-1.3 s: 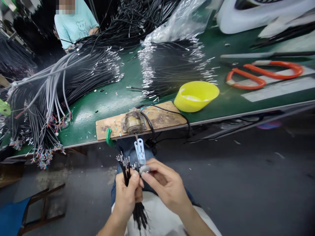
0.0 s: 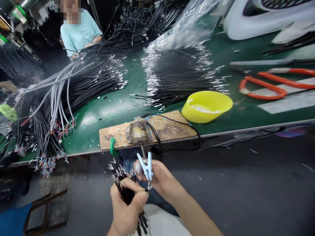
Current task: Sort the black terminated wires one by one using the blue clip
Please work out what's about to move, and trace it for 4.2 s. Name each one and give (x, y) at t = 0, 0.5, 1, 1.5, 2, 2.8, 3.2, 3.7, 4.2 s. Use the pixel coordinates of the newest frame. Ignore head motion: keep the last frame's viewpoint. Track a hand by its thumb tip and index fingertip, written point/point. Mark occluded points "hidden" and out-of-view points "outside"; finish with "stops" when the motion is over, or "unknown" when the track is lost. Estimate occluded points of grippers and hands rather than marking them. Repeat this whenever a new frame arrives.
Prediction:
bundle of black terminated wires: (128, 194) (130, 199) (127, 194) (131, 191) (132, 198) (147, 225) (148, 235) (144, 231) (136, 214)
left hand: (140, 178)/(136, 189) (140, 189)/(143, 201) (147, 190)/(148, 196) (149, 185)/(149, 193) (142, 191)/(146, 201) (158, 219)/(165, 224) (151, 222)/(164, 232) (148, 205)/(158, 210) (136, 194)/(142, 193)
right hand: (151, 166)/(138, 171) (149, 185)/(156, 182) (147, 153)/(137, 161) (149, 152)/(139, 163) (147, 173)/(147, 183) (151, 189)/(150, 189) (158, 211)/(159, 212) (150, 193)/(149, 185) (148, 195)/(142, 185)

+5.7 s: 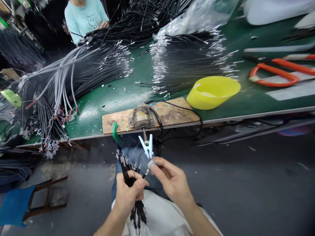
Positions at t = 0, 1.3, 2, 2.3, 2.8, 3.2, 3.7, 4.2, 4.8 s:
bundle of black terminated wires: (132, 188) (129, 167) (129, 166) (119, 175) (117, 203) (117, 206) (126, 198) (133, 194) (132, 193)
left hand: (144, 178)/(143, 186) (150, 166)/(146, 170) (148, 167)/(146, 171) (130, 169)/(131, 171) (116, 186)/(116, 185) (112, 188)/(119, 189) (128, 181)/(134, 191) (143, 181)/(143, 189) (141, 179)/(141, 178)
right hand: (151, 165)/(149, 171) (148, 133)/(137, 139) (153, 134)/(139, 146) (150, 162)/(153, 170) (146, 183)/(146, 187) (131, 211)/(127, 216) (132, 190)/(136, 187) (143, 180)/(145, 183) (142, 173)/(143, 175)

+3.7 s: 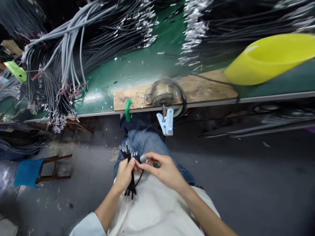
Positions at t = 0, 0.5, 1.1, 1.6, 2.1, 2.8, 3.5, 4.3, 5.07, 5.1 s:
bundle of black terminated wires: (131, 172) (141, 167) (139, 167) (139, 169) (142, 169) (141, 168) (143, 170) (146, 162) (135, 149) (135, 148)
left hand: (135, 157)/(138, 167) (153, 156)/(151, 164) (151, 155)/(149, 155) (151, 165)/(154, 169) (153, 155)/(148, 163) (153, 153)/(145, 167) (149, 153)/(151, 162) (159, 151)/(155, 162) (155, 147)/(150, 149) (155, 146)/(149, 148)
right hand: (138, 165)/(141, 163) (154, 154)/(155, 158) (153, 149)/(153, 152) (155, 145)/(153, 150) (152, 148)/(156, 159) (153, 149)/(158, 162) (157, 146)/(159, 159) (163, 142)/(162, 150) (173, 105)/(165, 123) (171, 104)/(162, 122)

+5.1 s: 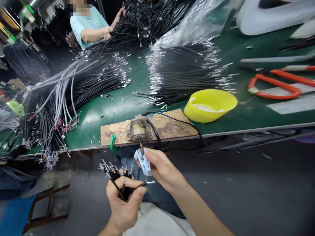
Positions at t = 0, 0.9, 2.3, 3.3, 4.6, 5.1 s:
bundle of black terminated wires: (124, 189) (130, 196) (138, 204) (134, 197) (122, 186) (124, 182)
left hand: (142, 186)/(139, 187) (142, 189)/(149, 191) (143, 186)/(145, 193) (144, 185)/(148, 193) (143, 187)/(142, 187) (144, 183)/(142, 183)
right hand: (144, 150)/(143, 161) (155, 175)/(159, 186) (149, 183)/(146, 191) (151, 178)/(149, 183) (149, 151)/(134, 157) (149, 150)/(136, 159)

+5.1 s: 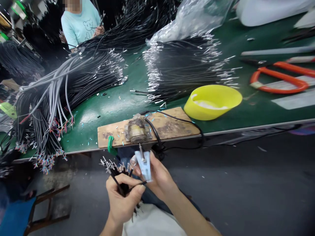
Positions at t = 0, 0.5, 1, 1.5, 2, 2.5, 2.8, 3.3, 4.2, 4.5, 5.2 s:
bundle of black terminated wires: (123, 187) (130, 203) (133, 215) (133, 214) (133, 215) (136, 210) (134, 206) (134, 202) (131, 203) stops
left hand: (145, 188)/(142, 188) (137, 190)/(143, 204) (136, 194)/(143, 192) (144, 207)/(152, 227) (148, 205)/(150, 208) (142, 193)/(146, 205) (142, 191)/(144, 203) (142, 186)/(142, 198) (137, 188)/(136, 197) (129, 183)/(133, 193) (134, 184)/(134, 196)
right hand: (148, 152)/(135, 161) (145, 187)/(145, 190) (154, 189)/(157, 202) (145, 199)/(145, 196) (145, 198)/(148, 212) (150, 188)/(146, 199) (147, 187)/(147, 193) (147, 181)/(151, 194) (142, 183)/(146, 194) (142, 188)/(147, 200) (146, 186)/(146, 192)

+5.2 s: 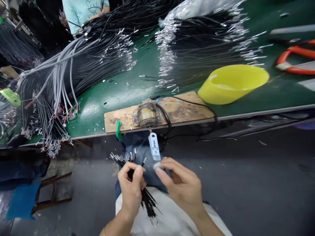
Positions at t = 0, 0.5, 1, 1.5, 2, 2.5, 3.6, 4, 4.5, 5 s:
bundle of black terminated wires: (136, 182) (134, 180) (130, 170) (132, 170) (137, 187) (140, 193) (138, 193) (140, 194) (138, 193) (135, 188)
left hand: (142, 165)/(140, 176) (154, 178)/(152, 179) (151, 167)/(148, 169) (153, 168)/(151, 170) (146, 177)/(149, 186) (149, 180)/(147, 191) (145, 177)/(142, 188) (145, 172)/(142, 185) (143, 174)/(147, 182) (150, 178)/(148, 184)
right hand: (153, 167)/(153, 172) (156, 151)/(156, 161) (150, 134)/(149, 146) (166, 132)/(159, 148) (152, 169)/(149, 169) (149, 175)/(153, 187) (148, 171)/(151, 184) (150, 176)/(151, 190) (153, 171)/(151, 178) (155, 169)/(154, 174)

